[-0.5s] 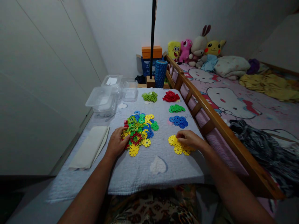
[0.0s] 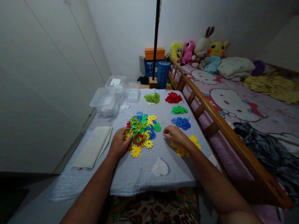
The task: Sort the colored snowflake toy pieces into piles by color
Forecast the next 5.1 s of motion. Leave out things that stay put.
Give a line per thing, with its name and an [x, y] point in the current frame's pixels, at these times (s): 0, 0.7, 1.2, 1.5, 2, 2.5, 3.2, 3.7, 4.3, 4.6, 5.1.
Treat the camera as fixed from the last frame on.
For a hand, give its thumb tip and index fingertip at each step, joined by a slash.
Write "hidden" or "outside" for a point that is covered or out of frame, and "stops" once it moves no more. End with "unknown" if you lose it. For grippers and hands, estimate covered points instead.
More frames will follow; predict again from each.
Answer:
green snowflake piece: [157, 126] [159, 124] [173, 114] [181, 110] [181, 110] hidden hidden hidden hidden hidden hidden
green snowflake piece: hidden hidden [159, 125] [159, 125] [159, 125] [158, 124] [172, 109] [173, 109] hidden hidden hidden
right hand: [165, 135]/[164, 135] [161, 126]/[161, 125] unknown

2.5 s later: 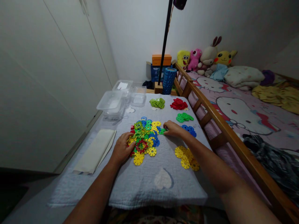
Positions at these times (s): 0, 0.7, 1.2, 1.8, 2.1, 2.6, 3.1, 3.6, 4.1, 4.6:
green snowflake piece: [163, 131] [177, 116] [179, 116] hidden hidden hidden hidden hidden hidden hidden
yellow snowflake piece: [158, 124] [158, 124] [158, 124] [158, 124] [158, 124] [163, 124] [178, 143] [182, 148] hidden hidden
right hand: [165, 133]/[164, 129] [179, 115]/[179, 114] [181, 115]/[180, 115] [168, 122]/[165, 122] [161, 124]/[157, 120] [164, 124]/[164, 124] [178, 142]/[178, 143] [182, 146]/[181, 146] [179, 149]/[178, 150] [160, 126]/[157, 125]

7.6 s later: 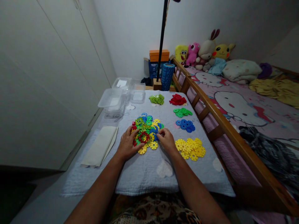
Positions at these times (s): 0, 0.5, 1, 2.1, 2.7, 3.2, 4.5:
blue snowflake piece: [156, 134] [177, 127] [188, 127] hidden hidden hidden hidden
blue snowflake piece: hidden [159, 136] [159, 136] [161, 136] [191, 137] [202, 148] [202, 149]
right hand: [158, 134]/[159, 134] [177, 126]/[178, 126] [189, 125]/[189, 125] [160, 138]/[160, 136] [192, 136]/[192, 135] [203, 145]/[202, 145] [159, 138]/[161, 138]

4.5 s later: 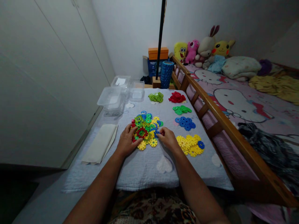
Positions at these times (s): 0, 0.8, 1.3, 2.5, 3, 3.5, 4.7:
blue snowflake piece: [157, 133] [190, 123] hidden hidden hidden hidden hidden
yellow snowflake piece: hidden [153, 134] [153, 134] [153, 134] [153, 134] [160, 130] [196, 138]
right hand: [158, 135]/[160, 135] [191, 121]/[192, 122] [177, 122]/[177, 122] [152, 137]/[154, 134] [156, 135]/[157, 134] [163, 132]/[165, 132] [200, 142]/[198, 140]

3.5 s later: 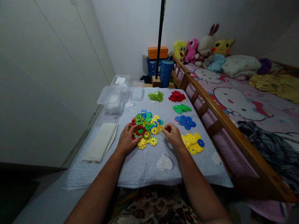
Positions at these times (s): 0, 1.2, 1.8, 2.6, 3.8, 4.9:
blue snowflake piece: [201, 143] [201, 143] [202, 145] [189, 124] hidden hidden
yellow snowflake piece: [160, 128] [196, 137] [197, 137] hidden hidden hidden
yellow snowflake piece: [153, 141] [153, 141] [153, 141] [153, 141] [153, 140] [200, 142]
left hand: [141, 136]/[138, 127] [141, 135]/[138, 127] [141, 135]/[138, 127] [141, 135]/[138, 127] [140, 135]/[138, 126] [148, 147]/[146, 131]
right hand: [163, 130]/[165, 130] [200, 140]/[198, 138] [201, 145]/[202, 143] [188, 121]/[189, 120] [154, 142]/[153, 137] [200, 141]/[200, 141]

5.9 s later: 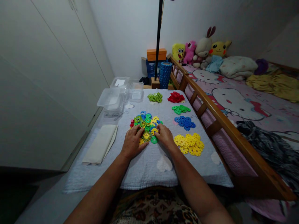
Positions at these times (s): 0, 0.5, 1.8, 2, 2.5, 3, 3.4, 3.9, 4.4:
yellow snowflake piece: [154, 131] [180, 129] hidden hidden hidden hidden hidden hidden hidden
blue snowflake piece: hidden [154, 131] [154, 131] [155, 131] [181, 121] [181, 122] hidden hidden hidden
left hand: [148, 142]/[144, 130] [147, 142]/[144, 130] [148, 142]/[144, 129] [147, 142]/[144, 130] [145, 139]/[142, 129] [142, 136]/[139, 129] [143, 137]/[139, 128] [143, 137]/[139, 128] [144, 143]/[137, 127]
right hand: [156, 133]/[156, 129] [182, 129]/[180, 128] [155, 132]/[156, 127] [155, 133]/[155, 128] [180, 119]/[180, 118] [182, 121]/[182, 120] [166, 123]/[165, 123] [156, 125]/[157, 125] [153, 132]/[154, 126]

